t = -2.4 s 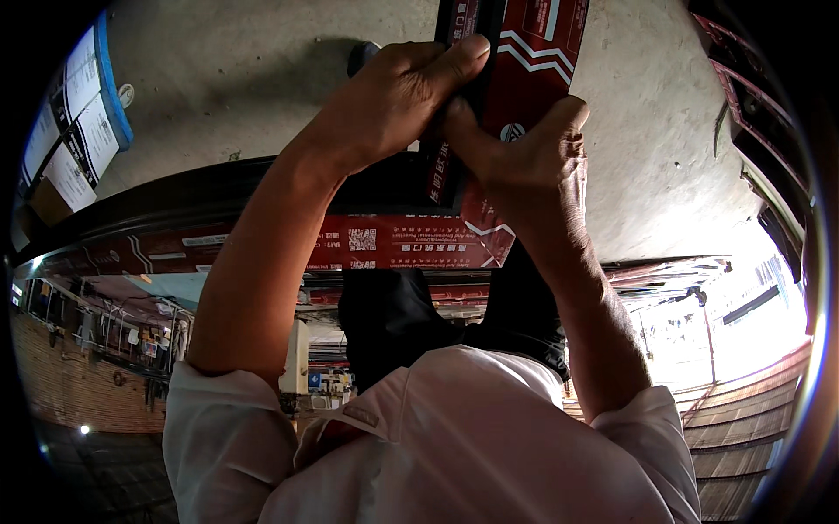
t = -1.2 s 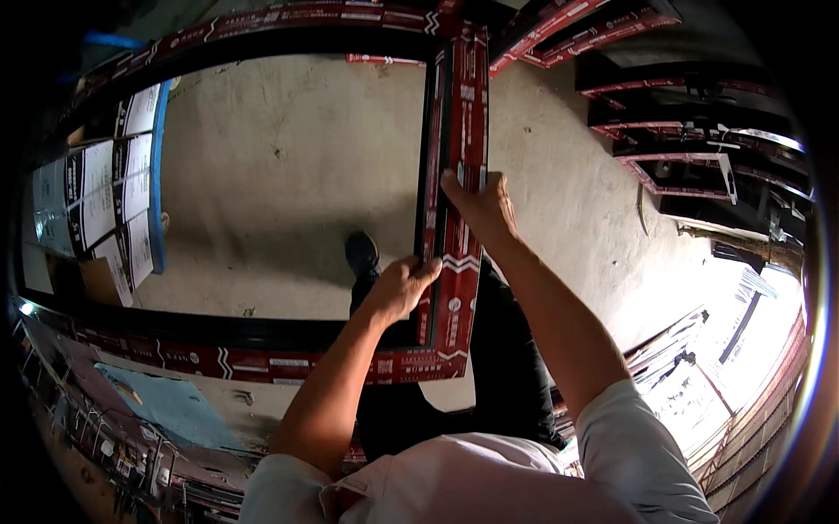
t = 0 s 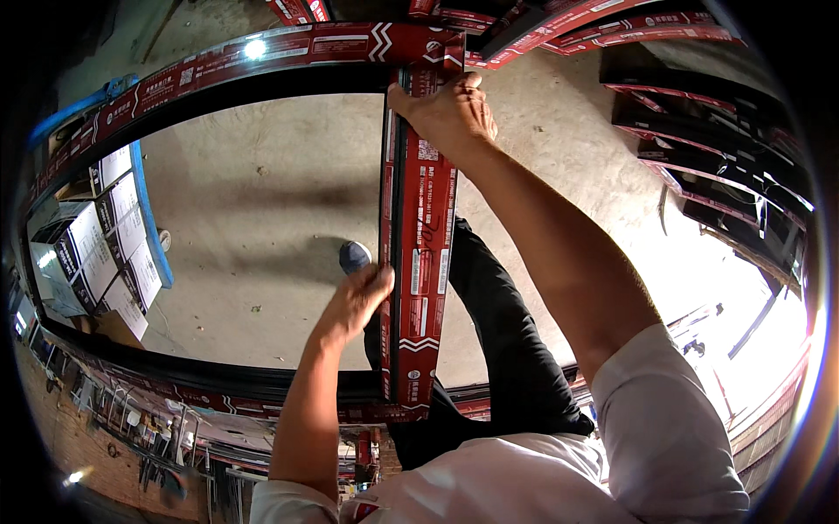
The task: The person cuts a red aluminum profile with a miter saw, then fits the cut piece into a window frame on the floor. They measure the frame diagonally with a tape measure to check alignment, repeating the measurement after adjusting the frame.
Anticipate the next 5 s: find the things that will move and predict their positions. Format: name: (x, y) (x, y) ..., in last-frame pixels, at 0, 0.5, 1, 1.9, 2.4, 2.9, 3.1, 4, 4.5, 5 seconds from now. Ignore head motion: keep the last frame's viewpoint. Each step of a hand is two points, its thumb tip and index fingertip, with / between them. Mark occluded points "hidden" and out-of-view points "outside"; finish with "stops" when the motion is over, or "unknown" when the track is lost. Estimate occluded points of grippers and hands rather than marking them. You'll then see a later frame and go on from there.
short red and black aluminum profile: (389, 229) (389, 211) (390, 212) (391, 218) (390, 215) (389, 187) (389, 189) (388, 189) (389, 193) (389, 200)
left hand: (391, 272)/(393, 284) (397, 139)/(394, 164) (399, 169)/(392, 196) (404, 317)/(391, 322) (406, 144)/(400, 153) (429, 85)/(402, 104) (436, 85)/(398, 107) (440, 78)/(403, 102) (429, 73)/(397, 102) (367, 138)/(400, 161)
right hand: (389, 93)/(467, 87) (390, 84)/(455, 75) (411, 134)/(454, 123) (406, 91)/(450, 85) (457, 200)/(460, 203) (429, 260)/(433, 265) (426, 259)/(429, 265) (468, 188)/(451, 199) (430, 166)/(445, 165) (457, 207)/(422, 210)

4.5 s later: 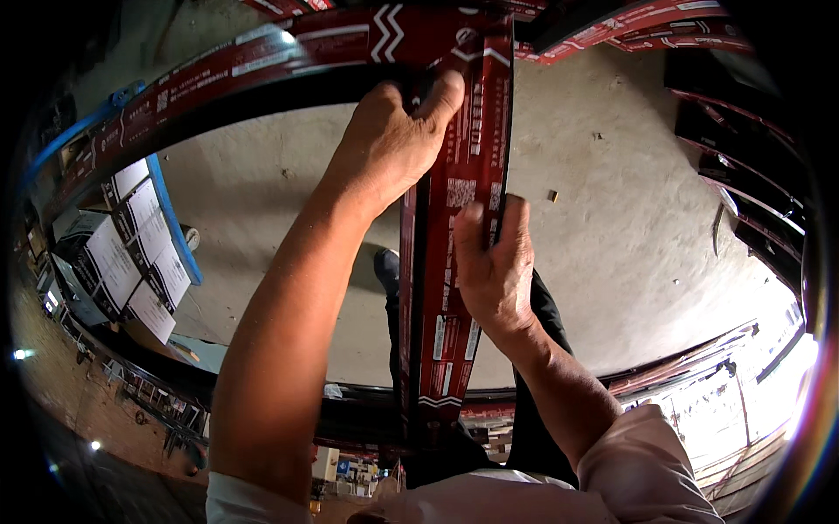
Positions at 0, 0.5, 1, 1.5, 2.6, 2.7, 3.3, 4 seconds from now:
short red and black aluminum profile: (410, 242) (412, 250) (422, 247) (421, 255) (275, 345) (279, 370) outside outside
left hand: (462, 80)/(423, 114) (377, 178)/(429, 191) (378, 175)/(437, 203) (375, 196)/(438, 222) (273, 370)/(289, 359) (282, 393)/(290, 382) outside outside
right hand: (464, 209)/(485, 204) (496, 260)/(456, 249) (492, 251)/(449, 255) (492, 253)/(454, 253) (404, 357)/(439, 308) (373, 403)/(414, 343) outside outside

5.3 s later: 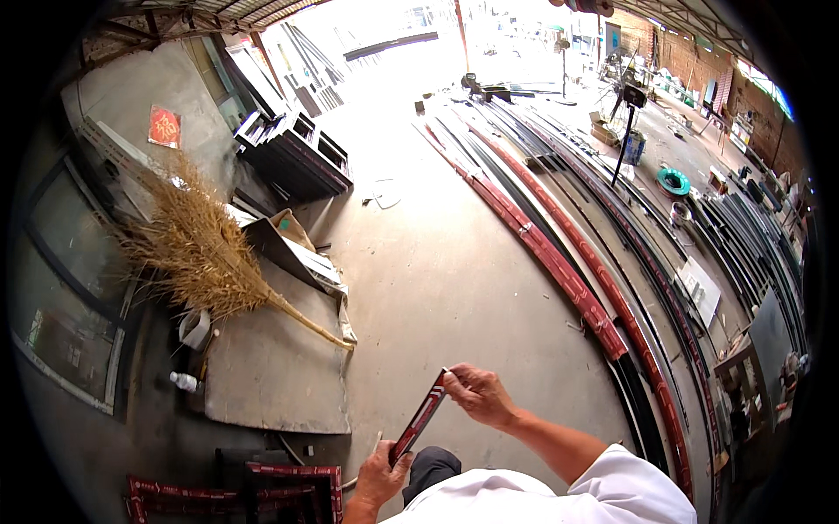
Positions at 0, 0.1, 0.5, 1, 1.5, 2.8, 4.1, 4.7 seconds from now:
short red and black aluminum profile: (404, 441) (399, 404) (406, 263) (399, 179) (380, 136) (371, 78) (385, 61) (406, 57)
left hand: (414, 454)/(398, 449) (408, 418)/(393, 416) (415, 267)/(405, 266) (403, 181)/(396, 182) (385, 135)/(379, 138) (372, 82)/(369, 84) (384, 64)/(383, 64) (403, 59)/(402, 60)
right hand: (448, 379)/(446, 382) (438, 341)/(436, 344) (521, 303)/(522, 308) (507, 253)/(508, 255) (408, 111)/(407, 118) (385, 70)/(385, 74) (398, 57)/(397, 59) (418, 57)/(416, 58)

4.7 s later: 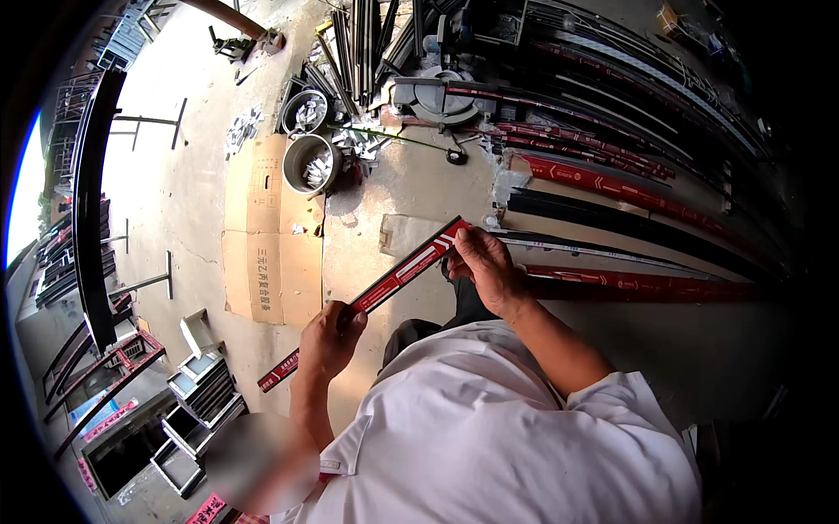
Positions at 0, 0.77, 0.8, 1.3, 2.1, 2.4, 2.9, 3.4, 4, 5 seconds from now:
short red and black aluminum profile: (363, 301) (386, 119) (387, 117) (387, 100) (402, 89) stops
miter saw with teal handle: (443, 72) (443, 72) (443, 72) (443, 72) hidden hidden (444, 88) stops
left hand: (363, 317)/(348, 320) (386, 127)/(373, 129) (387, 125)/(374, 126) (392, 101)/(381, 105) (404, 90)/(398, 90) stops
right hand: (462, 232)/(454, 249) (475, 126)/(466, 133) (472, 125)/(464, 131) (467, 93)/(467, 99) unknown

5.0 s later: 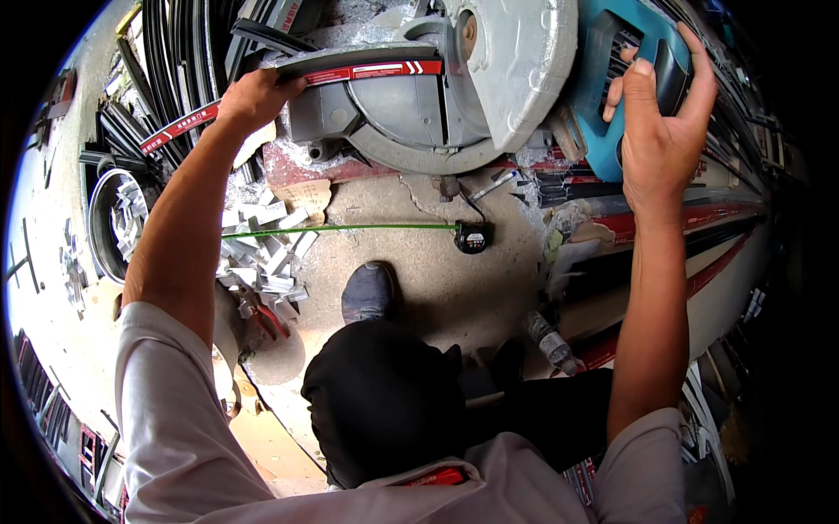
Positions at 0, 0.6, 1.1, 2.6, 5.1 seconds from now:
short red and black aluminum profile: (291, 83) (292, 81) (293, 82) (292, 80) (273, 384)
miter saw with teal handle: (478, 79) (479, 82) (479, 84) (476, 92) (449, 46)
left hand: (303, 82)/(281, 86) (305, 82)/(284, 85) (305, 82)/(285, 82) (305, 83)/(283, 83) (285, 404)/(264, 413)
right hand: (636, 63)/(662, 33) (624, 88)/(662, 58) (620, 90)/(662, 63) (599, 115)/(655, 91) unknown

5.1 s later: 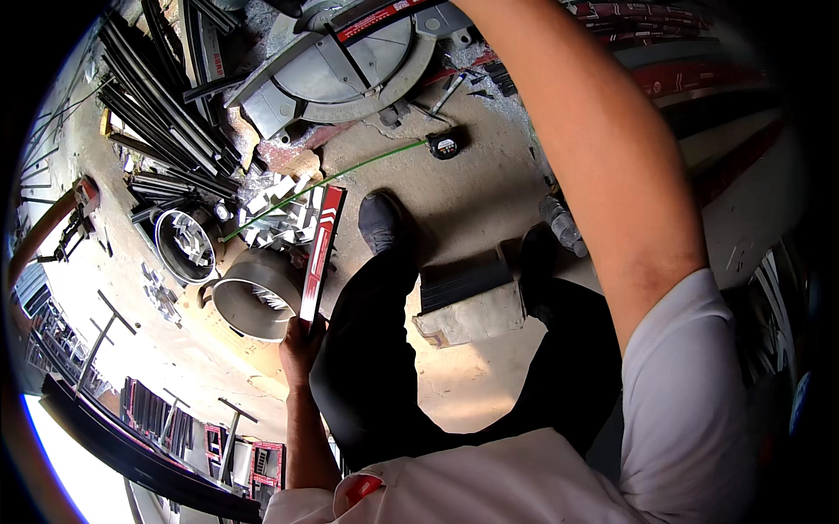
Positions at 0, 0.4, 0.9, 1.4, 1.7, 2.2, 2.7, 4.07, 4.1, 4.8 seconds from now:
short red and black aluminum profile: (309, 308) (303, 327) (318, 336) (342, 407) (441, 418) (698, 381) (726, 308) hidden hidden hidden
tape measure with green blade: (446, 144) (439, 141) (456, 233) (546, 415) (557, 443) (640, 438) (641, 424) (793, 293) (793, 291) hidden
left hand: (321, 320)/(308, 331) (315, 333)/(311, 348) (332, 353)/(325, 362) (344, 435)/(324, 431) (418, 462)/(384, 444) (666, 427)/(654, 421) (716, 332)/(713, 330) unknown

